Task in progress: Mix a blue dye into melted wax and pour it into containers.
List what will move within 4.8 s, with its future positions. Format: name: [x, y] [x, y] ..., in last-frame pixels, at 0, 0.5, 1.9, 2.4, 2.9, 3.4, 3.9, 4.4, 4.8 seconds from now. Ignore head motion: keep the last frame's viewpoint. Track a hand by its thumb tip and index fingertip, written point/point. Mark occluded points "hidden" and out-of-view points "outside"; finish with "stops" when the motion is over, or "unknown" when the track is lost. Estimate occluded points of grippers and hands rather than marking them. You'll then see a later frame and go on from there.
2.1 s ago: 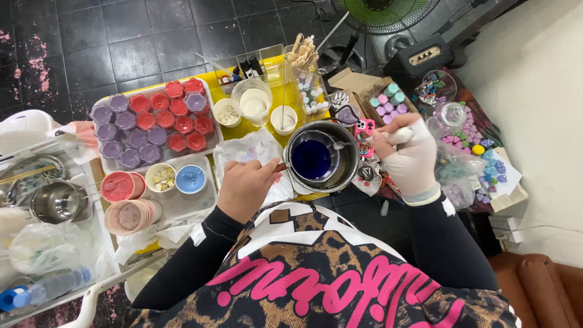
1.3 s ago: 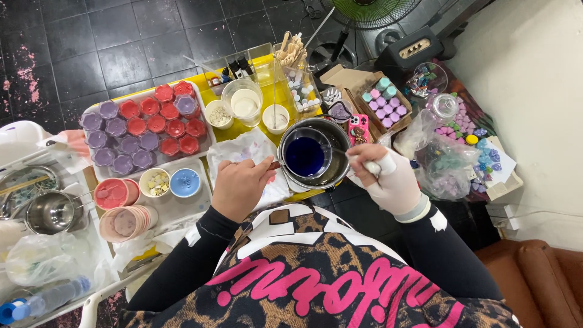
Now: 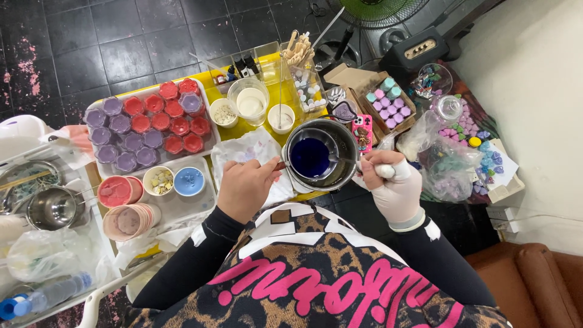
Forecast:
white-handled stirring spoon: [363, 165] [353, 155] [342, 151] [343, 151] [335, 149] [347, 153] [337, 156] [344, 144] [338, 154]
right hand: [364, 165]/[372, 163] [350, 164]/[361, 155] [337, 154]/[346, 147] [339, 147]/[348, 143] [332, 156]/[337, 150] [348, 149]/[347, 142] [339, 152]/[340, 146] [345, 141]/[346, 138] [337, 151]/[335, 143]

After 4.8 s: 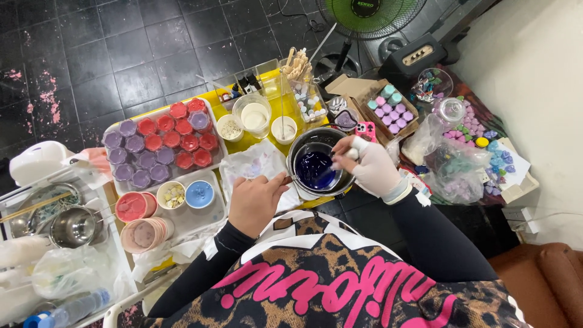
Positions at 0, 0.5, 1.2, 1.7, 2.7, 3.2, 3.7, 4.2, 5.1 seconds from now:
white-handled stirring spoon: [338, 163] [339, 153] [334, 162] [339, 152] [313, 177] [311, 192] [317, 188] [332, 177] [327, 175]
right hand: [337, 160]/[335, 153] [338, 154]/[339, 148] [334, 160]/[334, 154] [339, 151]/[339, 146] [331, 197]/[315, 190] [329, 219]/[311, 213] [332, 217]/[322, 209] [353, 193]/[341, 191] [330, 193]/[329, 187]

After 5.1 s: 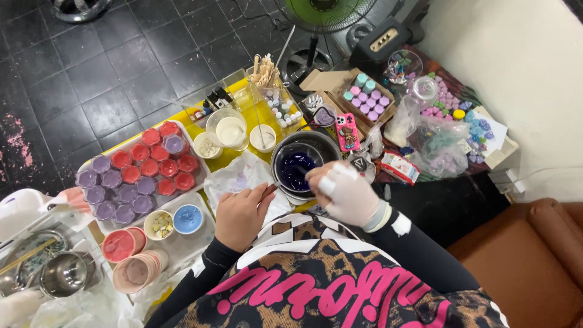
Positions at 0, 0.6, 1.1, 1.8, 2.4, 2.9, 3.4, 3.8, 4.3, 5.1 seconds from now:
small steel saucepan with wooden handle: [299, 168] [294, 167] [294, 167] [288, 165] stops
white-handled stirring spoon: [312, 177] [321, 187] [320, 175] [316, 183] [321, 178] [318, 173] [318, 169] [311, 171] [324, 156] [321, 171]
left hand: [272, 197]/[266, 186] [268, 196]/[264, 186] [268, 195]/[263, 183] [257, 193]/[263, 194] [266, 195]/[272, 198] [265, 199]/[254, 206] [249, 199]/[249, 182] [257, 184]/[247, 160] [256, 186]/[255, 176] [258, 186]/[256, 175]
right hand: [318, 194]/[315, 188] [323, 194]/[321, 187] [325, 185]/[326, 178] [323, 193]/[322, 189] [330, 190]/[329, 186] [325, 186]/[324, 183] [328, 185]/[326, 180] [320, 188]/[318, 185] [329, 156]/[331, 154] [327, 171]/[332, 168]

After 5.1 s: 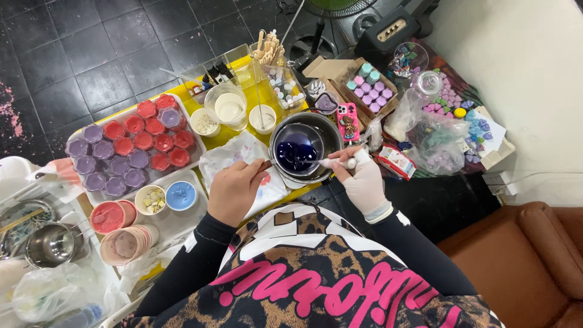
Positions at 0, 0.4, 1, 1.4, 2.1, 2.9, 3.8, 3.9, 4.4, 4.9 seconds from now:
white-handled stirring spoon: [330, 163] [333, 166] [342, 161] [335, 164] [345, 158] [348, 164] [342, 171] [345, 170] [336, 184] [338, 173]
left hand: [267, 174]/[265, 163] [267, 174]/[265, 164] [267, 174]/[266, 167] [266, 174]/[265, 167] [269, 177]/[268, 166] [274, 168]/[271, 160] stops
right hand: [335, 164]/[341, 161] [347, 184]/[350, 185] [354, 169]/[365, 169] [345, 165]/[353, 162] [347, 169]/[352, 165] [352, 173]/[355, 168] [348, 182]/[351, 179] [351, 179]/[354, 176] [345, 203]/[344, 199] [352, 197]/[347, 191]

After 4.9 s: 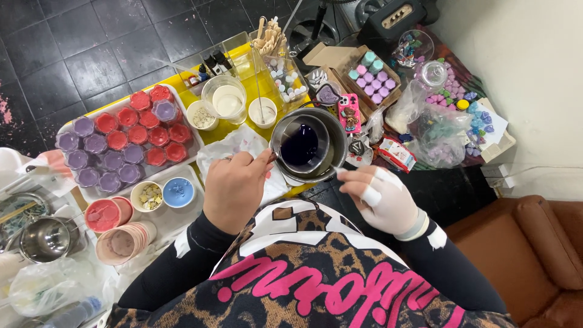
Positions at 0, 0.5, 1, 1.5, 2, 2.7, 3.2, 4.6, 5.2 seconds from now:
white-handled stirring spoon: [339, 170] [337, 181] [349, 170] [342, 176] [351, 163] [344, 157] [329, 159] [336, 178] [339, 161]
right hand: [353, 194]/[347, 189] [349, 203]/[344, 198] [354, 187]/[355, 184] [348, 186]/[348, 179] [359, 171]/[360, 163] [346, 172]/[344, 165] [333, 172]/[331, 168] [333, 183]/[330, 173] [340, 170]/[343, 165]

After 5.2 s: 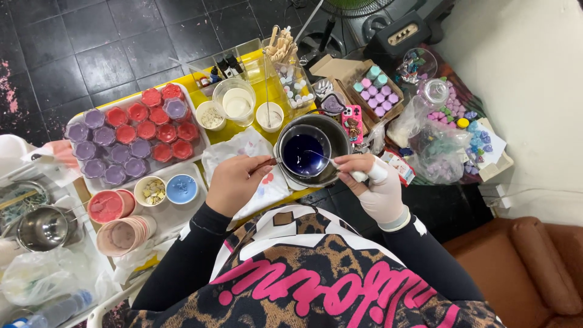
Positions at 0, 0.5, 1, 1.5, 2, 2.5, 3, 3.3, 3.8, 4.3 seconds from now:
white-handled stirring spoon: [340, 166] [337, 173] [318, 178] [322, 159] [331, 165] [334, 158] [347, 159] [346, 156] [346, 154] [348, 159]
pink paper cup: [117, 237] [117, 237] [117, 237] [117, 237] [129, 247] [111, 252] [98, 263] [196, 230] [255, 183] [249, 185]
left hand: [269, 169]/[271, 159] [269, 178]/[265, 167] [253, 207]/[225, 180] [165, 250]/[108, 256] [156, 241]/[116, 238] [129, 247]/[101, 239] [138, 257]/[76, 248] [213, 243]/[191, 210] [264, 196]/[250, 164] [236, 208]/[217, 182]
right hand: [341, 176]/[343, 170] [341, 180]/[341, 174] [319, 185]/[317, 183] [322, 161]/[320, 155] [333, 165]/[334, 161] [341, 161]/[344, 156] [359, 162]/[364, 163] [353, 162]/[359, 158] [352, 162]/[364, 152] [349, 166]/[368, 152]

